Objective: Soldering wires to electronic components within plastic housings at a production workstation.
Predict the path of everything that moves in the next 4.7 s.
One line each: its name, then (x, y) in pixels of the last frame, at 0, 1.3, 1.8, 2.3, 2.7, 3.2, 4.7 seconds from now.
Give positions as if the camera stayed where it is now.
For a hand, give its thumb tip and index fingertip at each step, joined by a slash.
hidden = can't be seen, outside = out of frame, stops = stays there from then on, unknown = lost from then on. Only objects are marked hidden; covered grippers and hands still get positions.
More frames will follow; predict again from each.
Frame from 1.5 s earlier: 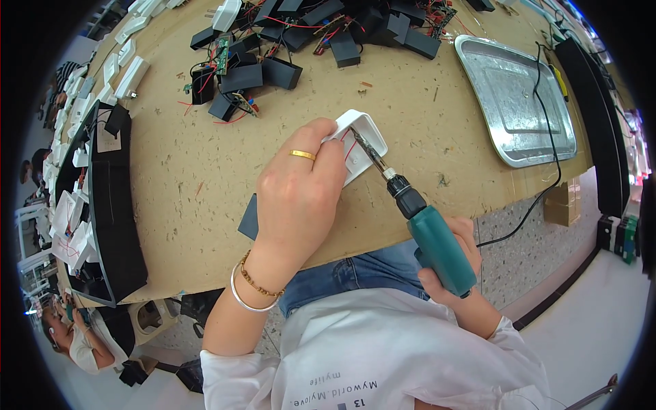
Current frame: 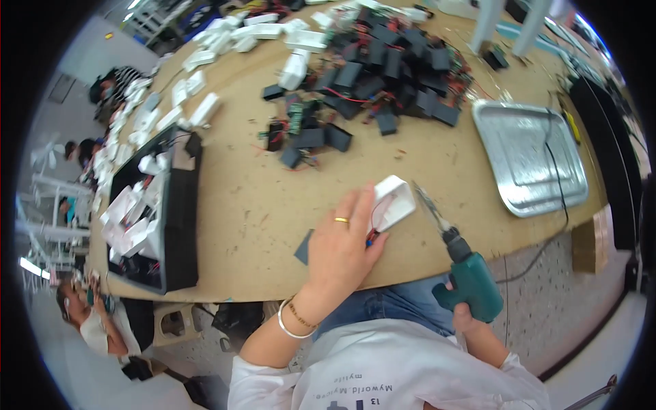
green soldering gun: (472, 281) (508, 236) (507, 238) (505, 236) (500, 234) (506, 231) (504, 237)
white plastic housing: (388, 204) (164, 172) (164, 172) (164, 172) (164, 172) (164, 172) hidden
black box with wired circuit board: (305, 248) (164, 196) (164, 196) (164, 196) (164, 196) (164, 196) hidden
white plastic housing: (205, 110) hidden (283, 136) (388, 212) (361, 186) (361, 186) (371, 186)
black box with wired circuit board: (275, 135) (275, 135) (275, 135) (275, 135) (268, 170) (263, 214) (300, 228)
left hand: (379, 239)/(365, 186) (220, 90)/(203, 88) (276, 148)/(265, 119) (383, 226)/(381, 206) (316, 126)/(292, 121) (248, 174)/(245, 176) (365, 198)/(357, 197)
right hand: (451, 309)/(455, 280) (509, 258)/(490, 231) (507, 260)/(488, 229) (504, 258)/(486, 226) (499, 257)/(486, 226) (505, 251)/(491, 219) (503, 265)/(486, 228)

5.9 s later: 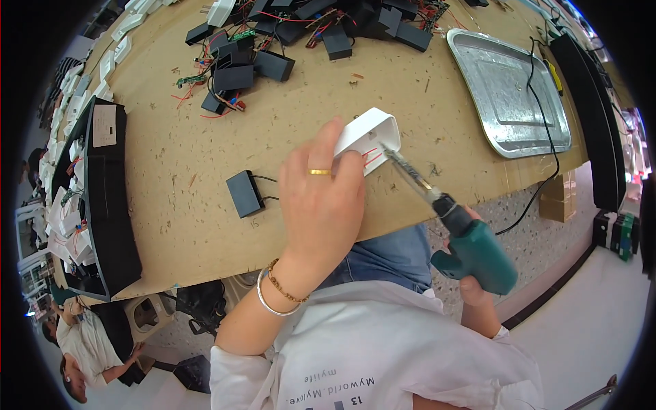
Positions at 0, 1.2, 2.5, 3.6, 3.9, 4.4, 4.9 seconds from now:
green soldering gun: (476, 249) (466, 239) (469, 240) (470, 232) (472, 231) stops
white plastic housing: (367, 141) (378, 130) stops
left hand: (355, 167)/(345, 167) (359, 159)/(358, 152) (355, 158)/(353, 149) stops
right hand: (466, 277)/(456, 234) (450, 261)/(452, 226) (453, 263)/(452, 227) (445, 263)/(463, 208) (453, 255)/(454, 238) (453, 254)/(456, 243) (453, 255)/(455, 245)

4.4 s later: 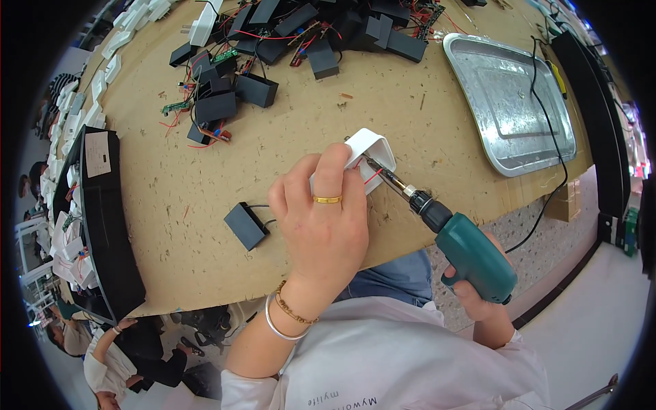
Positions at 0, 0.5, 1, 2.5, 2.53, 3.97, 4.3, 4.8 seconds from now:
green soldering gun: (472, 253) (472, 253) (493, 275) (455, 278) (455, 278) (481, 291) (486, 288) (474, 292)
white plastic housing: (367, 160) (367, 159) (365, 161) (360, 187) (359, 188) (356, 188) (346, 194) (354, 191)
left hand: (350, 186)/(345, 175) (351, 187)/(346, 176) (346, 186)/(343, 181) (341, 208)/(337, 208) (341, 208)/(337, 207) (344, 209)/(335, 202) (345, 231)/(344, 213) (344, 206)/(339, 212)
right hand: (448, 280)/(452, 267) (449, 281)/(452, 268) (469, 303)/(464, 276) (428, 310)/(443, 273) (430, 309)/(443, 275) (453, 317)/(451, 291) (457, 315)/(459, 277) (451, 317)/(448, 289)

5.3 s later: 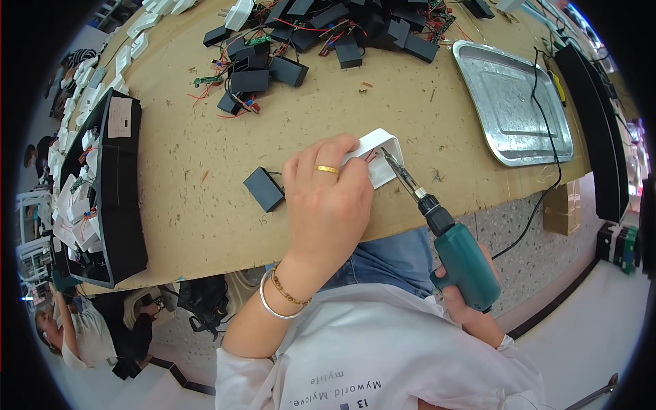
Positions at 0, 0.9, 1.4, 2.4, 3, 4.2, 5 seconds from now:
green soldering gun: (463, 262) (465, 254) (465, 255) (486, 276) (502, 254) (465, 259) (463, 250)
left hand: (357, 174)/(354, 176) (359, 174)/(356, 175) (360, 169)/(358, 174) (359, 173)/(357, 173) (370, 196)/(363, 171) (358, 171)/(354, 171) (361, 167)/(355, 166)
right hand: (439, 286)/(442, 272) (436, 280)/(440, 272) (436, 280)/(441, 271) (460, 298)/(458, 274) (483, 288)/(472, 239) (440, 284)/(440, 270) (437, 275)/(439, 265)

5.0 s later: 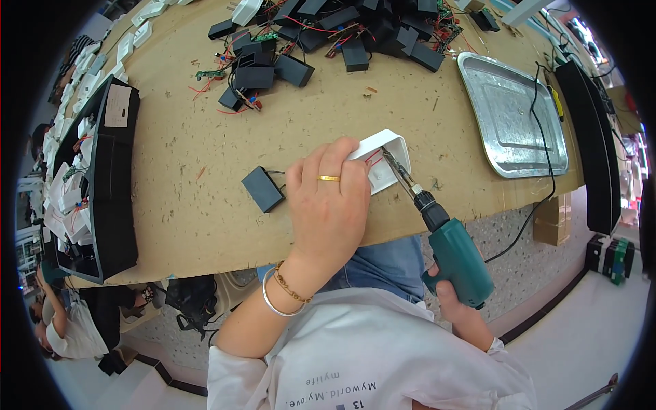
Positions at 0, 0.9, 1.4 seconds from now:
green soldering gun: (457, 257) (480, 277) (478, 274)
right hand: (431, 281)/(433, 272) (456, 301)/(460, 258) (452, 297)/(455, 259)

